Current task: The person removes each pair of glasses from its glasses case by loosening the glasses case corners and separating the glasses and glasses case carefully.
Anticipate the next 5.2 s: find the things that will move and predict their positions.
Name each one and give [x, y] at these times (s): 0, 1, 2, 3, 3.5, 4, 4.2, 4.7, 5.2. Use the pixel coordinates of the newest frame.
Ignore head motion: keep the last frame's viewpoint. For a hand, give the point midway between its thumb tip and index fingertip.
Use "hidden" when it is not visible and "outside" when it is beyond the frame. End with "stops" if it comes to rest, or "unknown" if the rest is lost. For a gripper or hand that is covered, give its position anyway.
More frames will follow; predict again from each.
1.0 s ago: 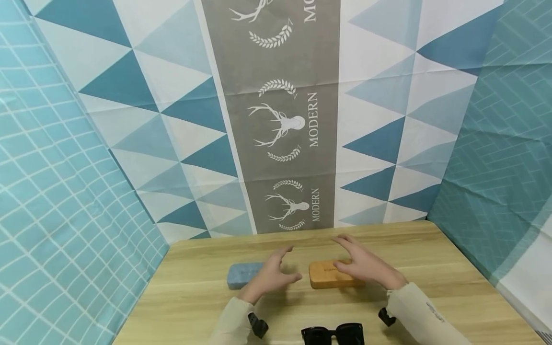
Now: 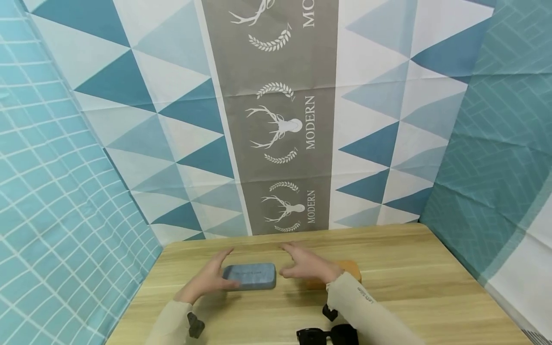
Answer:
blue glasses case: [250, 276] [250, 277] [251, 283] [252, 290] [252, 295] [254, 298] stops
left hand: [230, 267] [226, 279] [225, 286] [227, 295] [227, 300] [228, 304] stops
right hand: [274, 260] [264, 277] [265, 284] [267, 294] [268, 299] [269, 302] stops

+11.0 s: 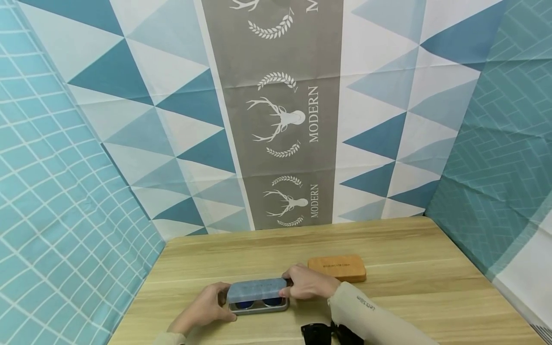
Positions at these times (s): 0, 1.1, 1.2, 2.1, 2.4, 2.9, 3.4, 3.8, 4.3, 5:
left hand: [230, 307] [230, 309] [230, 309] [229, 310] [229, 311] [229, 310] [224, 291] [236, 294] [251, 298] [255, 299]
right hand: [279, 296] [273, 286] [274, 285] [268, 286] [271, 285] stops

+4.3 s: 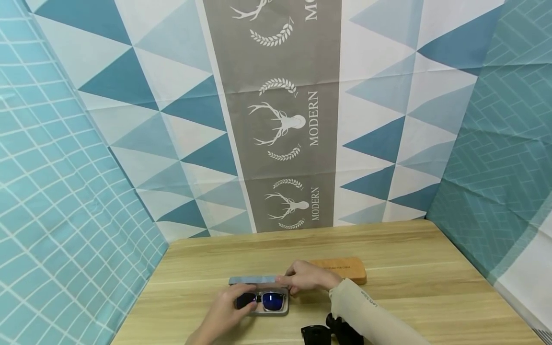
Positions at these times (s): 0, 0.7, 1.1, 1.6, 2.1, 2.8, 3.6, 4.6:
clear-framed sunglasses with blue lenses: [260, 301] [262, 300] [263, 300] [262, 299] [261, 300] [259, 302] [255, 321] [261, 335]
left hand: [251, 299] [256, 300] [256, 304] [256, 304] [255, 300] [251, 303] [246, 320] [256, 335]

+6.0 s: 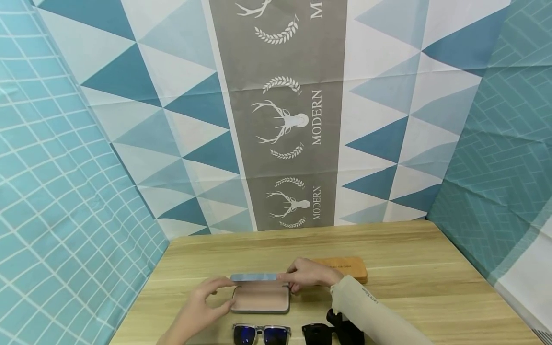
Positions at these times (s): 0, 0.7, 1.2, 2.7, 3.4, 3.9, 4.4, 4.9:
left hand: [229, 296] [226, 303] [232, 307] [227, 313] [227, 314] [229, 314] [232, 311] [232, 309]
right hand: [275, 284] [272, 283] [272, 283] [272, 287] [274, 289] [274, 296] [275, 298] [275, 301]

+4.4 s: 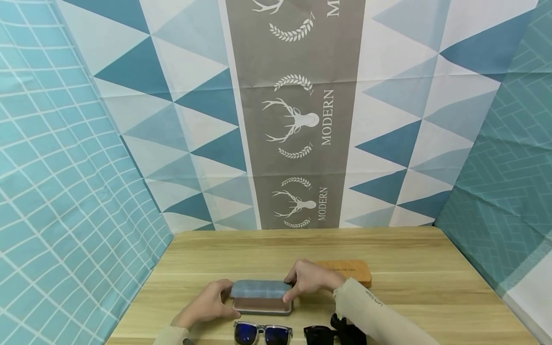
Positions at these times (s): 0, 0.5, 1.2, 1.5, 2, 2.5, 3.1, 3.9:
blue glasses case: [262, 296] [262, 296] [262, 296] [262, 296] [262, 295] [261, 290] [260, 288] [258, 283]
left hand: [235, 309] [235, 306] [233, 300] [235, 303] [234, 302] [233, 296] [232, 292] [230, 287]
right hand: [278, 298] [279, 301] [278, 297] [278, 299] [278, 297] [275, 292] [274, 289] [272, 286]

